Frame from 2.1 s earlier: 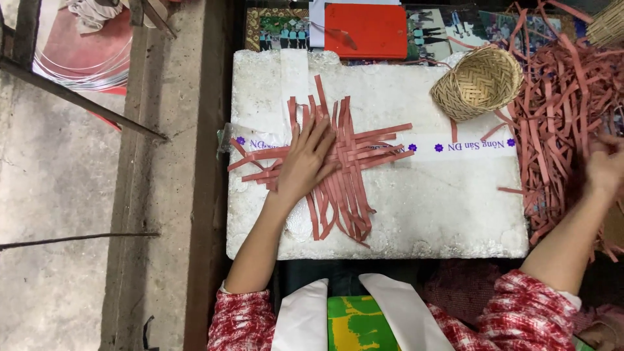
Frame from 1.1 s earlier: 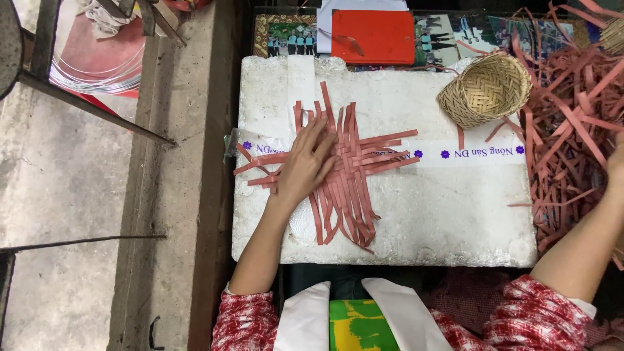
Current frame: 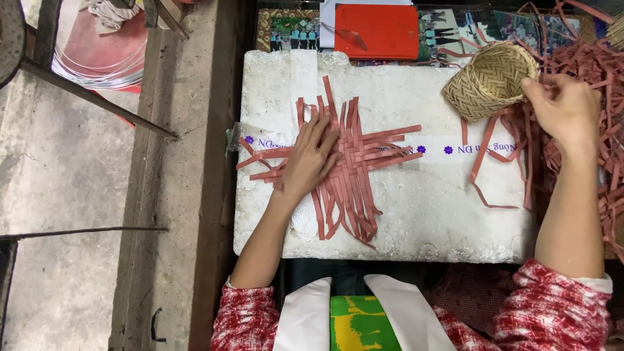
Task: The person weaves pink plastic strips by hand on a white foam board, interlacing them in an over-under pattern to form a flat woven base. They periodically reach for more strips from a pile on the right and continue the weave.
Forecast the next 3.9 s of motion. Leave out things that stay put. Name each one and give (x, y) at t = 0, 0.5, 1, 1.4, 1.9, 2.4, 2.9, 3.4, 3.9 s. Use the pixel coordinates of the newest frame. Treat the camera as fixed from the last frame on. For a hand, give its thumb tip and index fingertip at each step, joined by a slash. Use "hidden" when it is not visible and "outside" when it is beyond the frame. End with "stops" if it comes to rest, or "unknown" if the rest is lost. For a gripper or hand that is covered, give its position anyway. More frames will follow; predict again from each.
small woven straw basket: (490, 81) (547, 106) (608, 133) (608, 133) (608, 133) (608, 133) (608, 133) hidden hidden
small bunch of loose pink strips: hidden hidden hidden (507, 106) (504, 102) (462, 116) (461, 126) stops
single long pink strip: hidden hidden hidden hidden hidden hidden (473, 97) (442, 88) (501, 58)
left hand: (342, 153)/(338, 132) (340, 155)/(336, 136) (340, 153)/(338, 133) (342, 151)/(343, 132) (342, 151)/(342, 132) (341, 149)/(340, 135) (341, 147)/(341, 131) (339, 145)/(345, 131) (333, 140)/(339, 128)

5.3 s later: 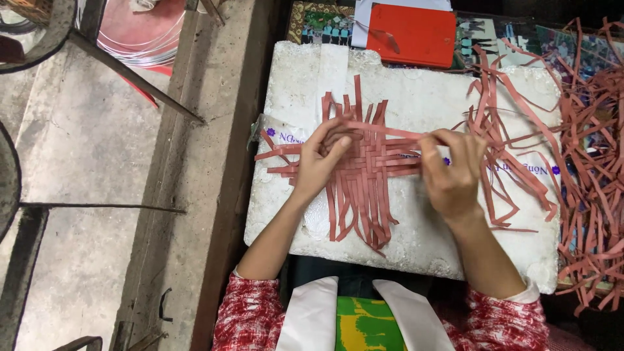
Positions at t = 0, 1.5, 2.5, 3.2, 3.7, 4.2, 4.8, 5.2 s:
single long pink strip: (395, 133) (384, 153) (380, 154) (390, 122) (369, 126) (366, 123) stops
left hand: (350, 137)/(351, 115) (368, 154)/(370, 157) (364, 150)/(365, 150) (307, 122)/(320, 116) (328, 131)/(317, 107) (327, 129)/(317, 109) (327, 129)/(316, 110) (329, 130)/(327, 113)
right hand: (429, 135)/(429, 137) (380, 156)/(383, 157) (377, 157)/(379, 155) (403, 138)/(406, 133) (376, 142)/(376, 141) stops

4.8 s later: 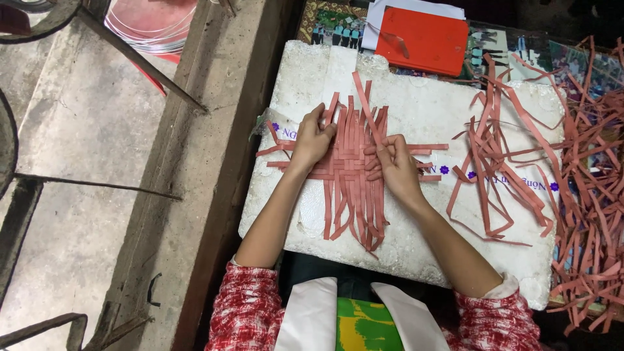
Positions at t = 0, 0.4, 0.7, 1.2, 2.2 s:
single long pink strip: (371, 125) (371, 124) (378, 122) (383, 119) (380, 116)
left hand: (333, 127)/(323, 107) (335, 128)/(334, 111) (341, 131)/(343, 110) (345, 122)/(338, 110) (351, 125)/(345, 105)

